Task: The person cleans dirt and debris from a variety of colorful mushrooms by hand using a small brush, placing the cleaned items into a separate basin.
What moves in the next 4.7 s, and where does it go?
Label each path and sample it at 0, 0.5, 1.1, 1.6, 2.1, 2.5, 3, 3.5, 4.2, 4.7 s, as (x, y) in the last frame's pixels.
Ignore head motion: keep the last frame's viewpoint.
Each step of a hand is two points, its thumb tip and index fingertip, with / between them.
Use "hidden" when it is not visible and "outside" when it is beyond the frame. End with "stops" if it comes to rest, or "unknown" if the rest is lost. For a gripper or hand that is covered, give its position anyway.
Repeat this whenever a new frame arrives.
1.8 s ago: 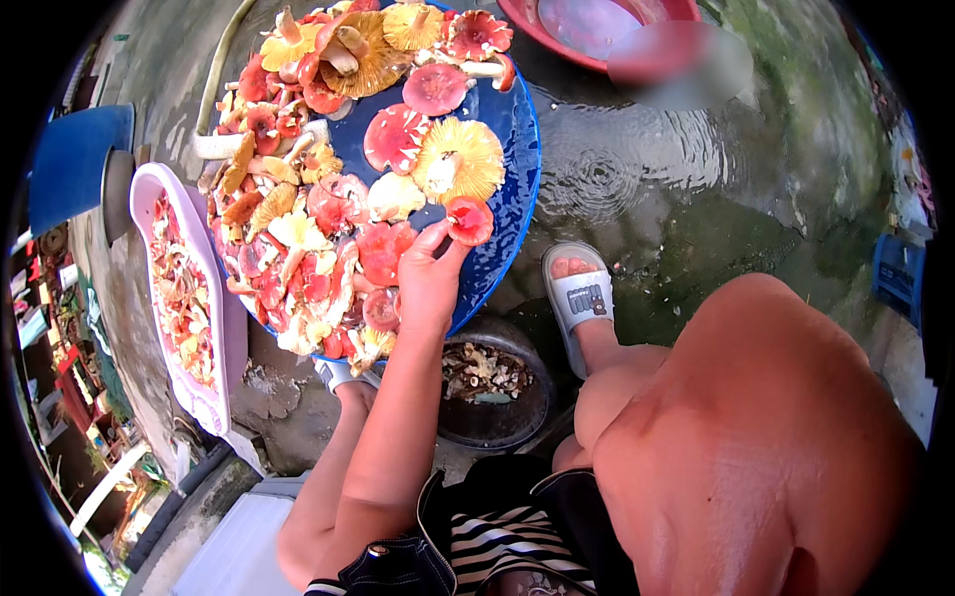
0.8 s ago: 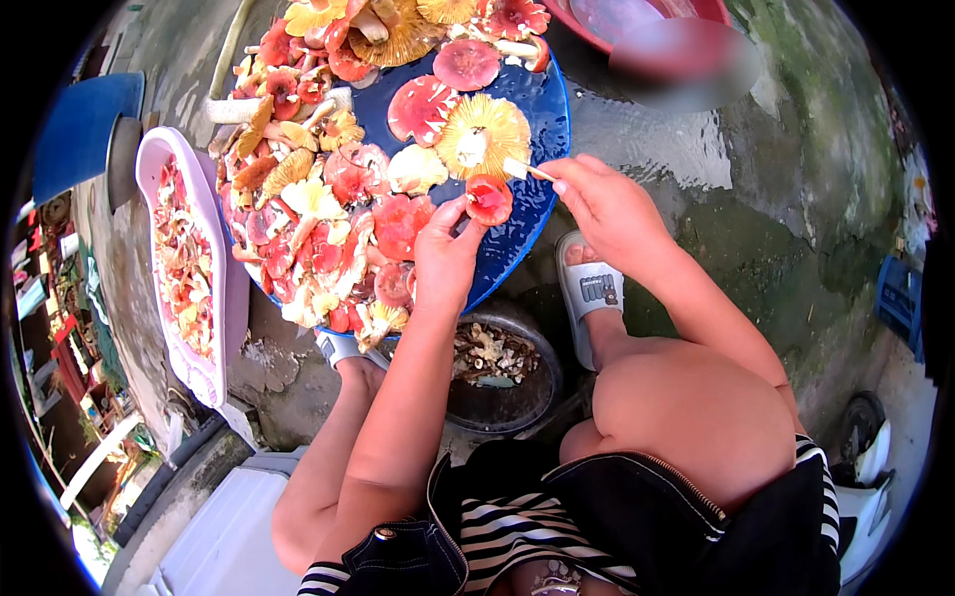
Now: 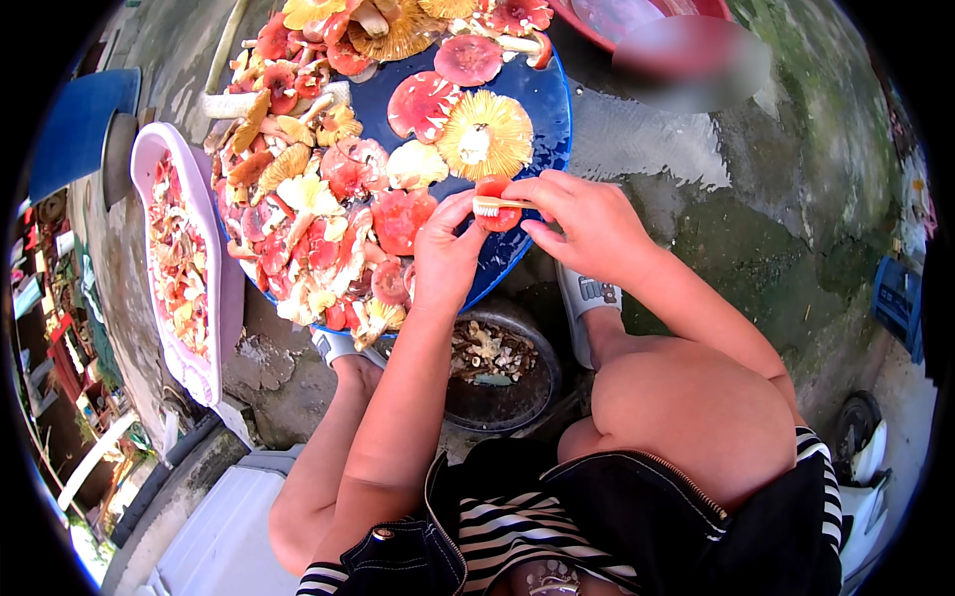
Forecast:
small wooden toothbrush: (506, 204) (508, 206) (505, 203) (532, 178) (516, 204) (478, 218) (517, 243) (545, 176) (508, 207) (493, 191)
small red mushroom: (497, 204) (497, 205) (496, 205) (492, 221) (460, 194) (444, 202) (225, 251) hidden hidden hidden
small pink mushroom with white underside: hidden hidden hidden (476, 256) (476, 256) (476, 256) (476, 256) (476, 256) (481, 232) (476, 212)
left hand: (495, 216)/(496, 193) (495, 215)/(495, 188) (493, 215)/(492, 190) (484, 235)/(479, 221) (448, 200)/(479, 196) (443, 212)/(468, 194) (212, 265)/(231, 249) (390, 185)/(383, 167) (475, 230)/(474, 221) (468, 217)/(477, 195)
right hand: (536, 225)/(516, 194) (538, 222)/(525, 194) (539, 222)/(529, 201) (551, 203)/(562, 196) (519, 225)/(518, 211) (488, 244)/(494, 232) (526, 253)/(543, 248) (540, 199)/(556, 199) (547, 213)/(526, 194) (551, 208)/(513, 192)

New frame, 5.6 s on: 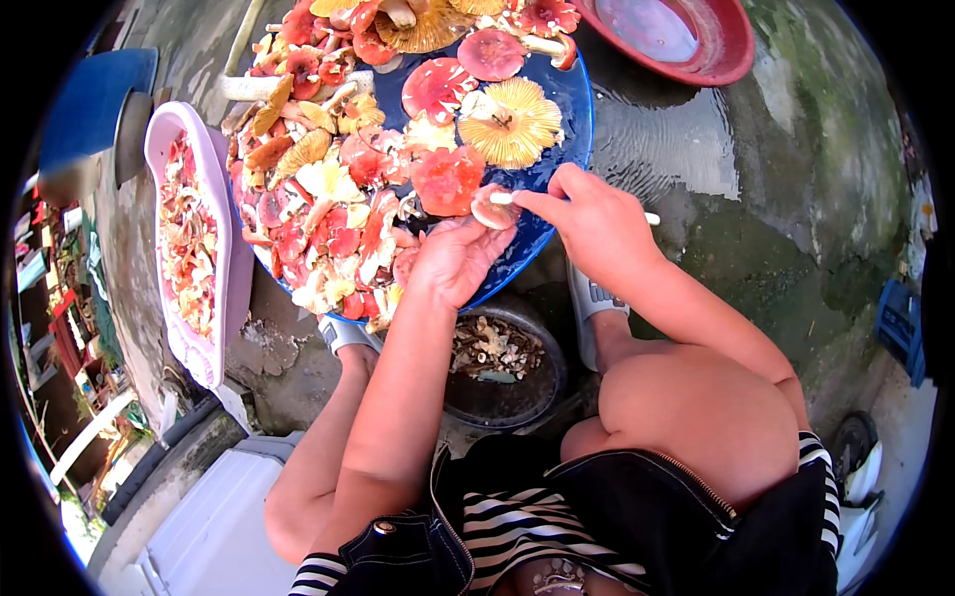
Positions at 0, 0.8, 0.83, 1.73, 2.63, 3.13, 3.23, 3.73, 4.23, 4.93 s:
small wooden toothbrush: (509, 198) (506, 212) (506, 212) (507, 197) (523, 188) (533, 187) (542, 182) (495, 184) (477, 203) (494, 175)
small pink mushroom with white underside: (494, 207) (488, 209) (488, 209) (491, 209) (397, 232) hidden hidden hidden hidden hidden
broad orange-red mushroom: (448, 180) (448, 180) (448, 180) (448, 180) (448, 180) (448, 180) (448, 180) (479, 211) (482, 199) (478, 193)
left hand: (486, 211)/(495, 192) (483, 212)/(489, 191) (484, 212)/(489, 192) (486, 210)/(491, 189) (408, 242)/(401, 228) (182, 260)/(190, 235) (348, 207)/(350, 182) (473, 184)/(466, 166) (452, 179)/(479, 167) (481, 200)/(486, 176)
right hand: (563, 216)/(532, 198) (558, 218)/(528, 205) (557, 220)/(529, 207) (555, 213)/(528, 203) (558, 206)/(533, 185) (563, 203)/(543, 183) (571, 202)/(552, 180) (546, 213)/(514, 191) (534, 221)/(505, 198) (545, 208)/(516, 182)

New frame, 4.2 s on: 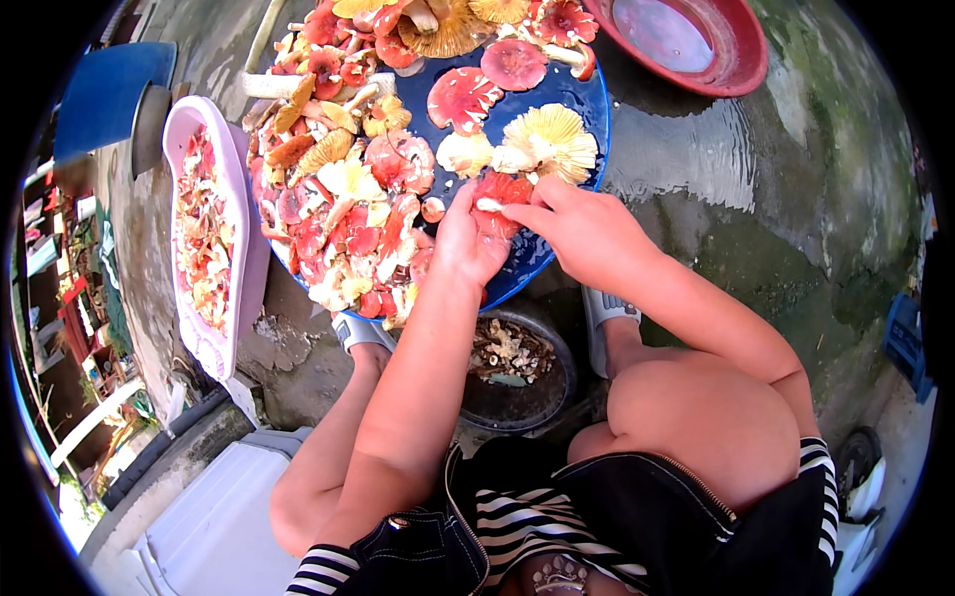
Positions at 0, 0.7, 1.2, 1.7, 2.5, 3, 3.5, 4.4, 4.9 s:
small wooden toothbrush: (497, 207) (514, 181) (513, 180) (525, 167) (529, 169) (566, 173) (563, 179) (569, 160) (579, 152)
broad orange-red mushroom: (501, 204) (499, 198) (502, 193) (473, 195) (165, 256) hidden hidden hidden hidden
large yellow-gilled mushroom: (549, 145) (549, 145) (549, 145) (549, 145) (549, 145) (549, 145) (549, 145) (549, 145) (550, 175)
left hand: (472, 182)/(498, 172) (500, 204)/(506, 181) (504, 201)/(509, 185) (471, 203)/(498, 196) (175, 271)/(198, 246) (527, 296)/(522, 312) (518, 347)/(519, 316) (496, 335)/(498, 315) (537, 177)/(520, 174)
right hand: (551, 227)/(524, 203) (563, 215)/(535, 189) (564, 211)/(536, 186) (565, 198)/(543, 176) (567, 196)/(540, 171) (595, 199)/(572, 169) (590, 204)/(568, 175) (604, 196)/(587, 163) (608, 190)/(591, 156)

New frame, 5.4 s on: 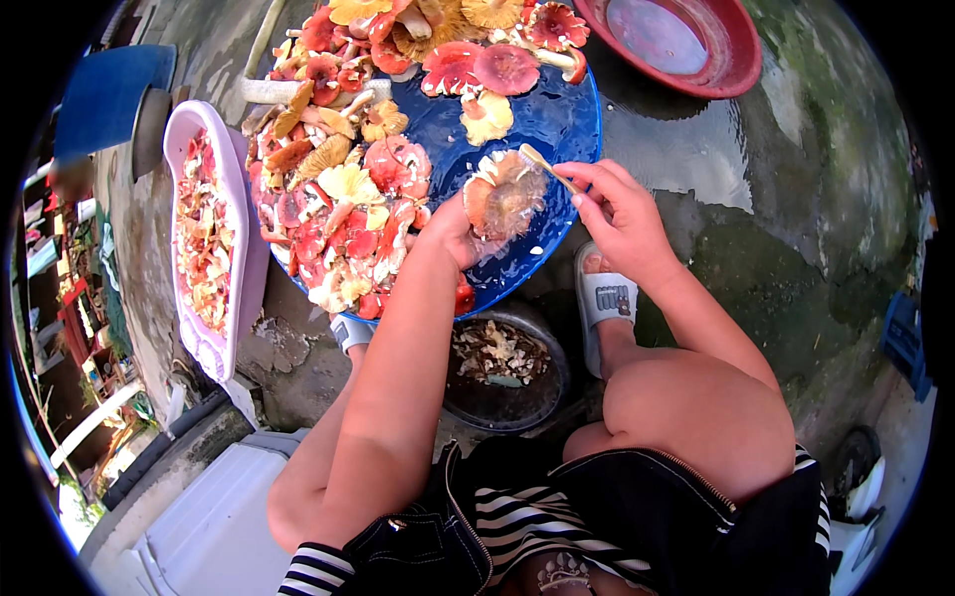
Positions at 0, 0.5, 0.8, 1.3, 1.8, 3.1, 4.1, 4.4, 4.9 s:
small wooden toothbrush: (551, 170) (513, 182) (512, 171) (511, 181) (502, 197) (569, 154) (568, 153) (536, 188) (504, 189)
large yellow-gilled mushroom: (504, 194) (494, 186) (484, 184) (485, 188) (472, 189) (280, 219) hidden hidden hidden
small red mushroom with pale yellow gills: (486, 118) (486, 118) (486, 118) (486, 118) (486, 118) (486, 118) (522, 184) (507, 181) (507, 186)
left hand: (492, 172)/(514, 179) (500, 198)/(508, 188) (488, 198)/(488, 179) (489, 196)/(483, 177) (482, 197)/(470, 176) (339, 217)/(315, 191) (513, 187)/(503, 171) (486, 183)/(500, 168) (495, 197)/(503, 174)
right hand: (581, 202)/(562, 174) (555, 213)/(532, 192) (551, 209)/(528, 189) (548, 216)/(523, 198) (551, 218)/(528, 197) (578, 185)/(571, 169) (582, 189)/(580, 167) (566, 210)/(552, 187) (555, 217)/(526, 193)

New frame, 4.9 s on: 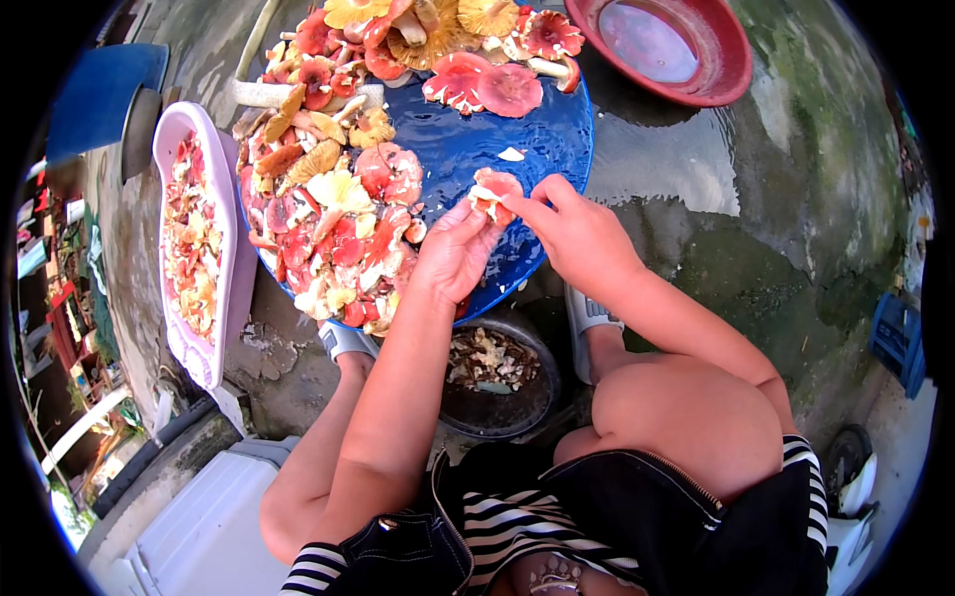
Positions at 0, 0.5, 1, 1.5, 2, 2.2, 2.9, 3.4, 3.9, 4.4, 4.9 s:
small wooden toothbrush: (494, 197) (509, 190) (503, 189) (495, 203) (507, 216) (512, 203) (543, 177) (558, 172) (513, 211) (507, 190) (499, 209)
small red mushroom with pale yellow gills: (495, 194) (487, 193) (483, 195) (478, 191) (486, 188) (473, 192) (314, 196) hidden hidden hidden hidden
round dusky pink mushroom: (509, 89) (509, 89) (509, 89) (509, 89) (509, 89) (509, 89) (509, 89) (509, 89) (483, 207) stops
left hand: (484, 204)/(492, 182) (477, 204)/(481, 178) (480, 211)/(476, 178) (477, 210)/(473, 181) (468, 205)/(470, 185) (473, 211)/(465, 198) (313, 194)/(325, 183) (449, 238)/(443, 216) (482, 189)/(493, 181) (469, 199)/(484, 181) (447, 192)/(483, 178)
right hand: (545, 225)/(516, 201) (553, 222)/(531, 196) (549, 224)/(525, 198) (542, 231)/(516, 207) (541, 233)/(532, 219) (545, 222)/(536, 208) (571, 207)/(561, 186) (583, 199)/(573, 182) (560, 227)/(544, 202) (552, 222)/(532, 197) (548, 233)/(521, 212)

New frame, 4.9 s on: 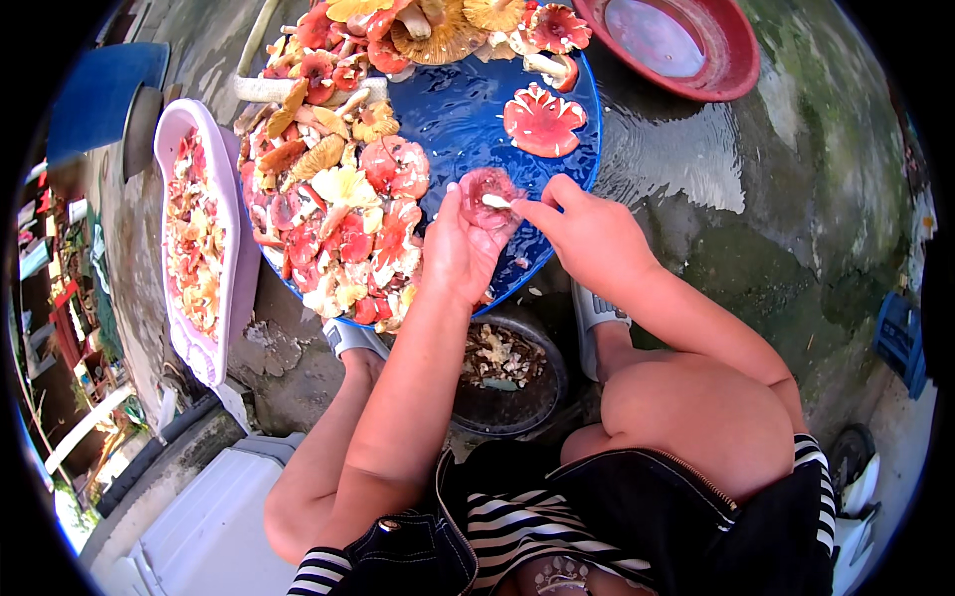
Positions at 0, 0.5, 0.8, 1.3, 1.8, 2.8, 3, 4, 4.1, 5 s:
small wooden toothbrush: (506, 204) (525, 169) (508, 188) (512, 183) (529, 188) (531, 173) (530, 174) (511, 297) (522, 287) (531, 178)
round dusky pink mushroom: (488, 198) (494, 206) (507, 212) (504, 210) (488, 202) (470, 183) (473, 183) hidden hidden hidden
red mushroom with white-cracked cap: (543, 121) (543, 121) (543, 121) (543, 121) (543, 121) (543, 121) (543, 121) (543, 121) (543, 121) (522, 182)
left hand: (453, 187)/(490, 173) (454, 194)/(491, 180) (468, 191)/(506, 182) (465, 191)/(507, 180) (462, 208)/(488, 180) (472, 191)/(494, 184) (472, 192)/(496, 185) (166, 239)/(184, 217) (177, 217)/(193, 193) (500, 165)/(519, 154)
right hand: (556, 229)/(529, 208) (540, 210)/(541, 187) (531, 216)/(531, 202) (530, 219)/(530, 204) (569, 214)/(561, 191) (554, 203)/(553, 188) (550, 207)/(550, 193) (541, 312)/(543, 300) (543, 298)/(551, 291) (571, 218)/(541, 185)

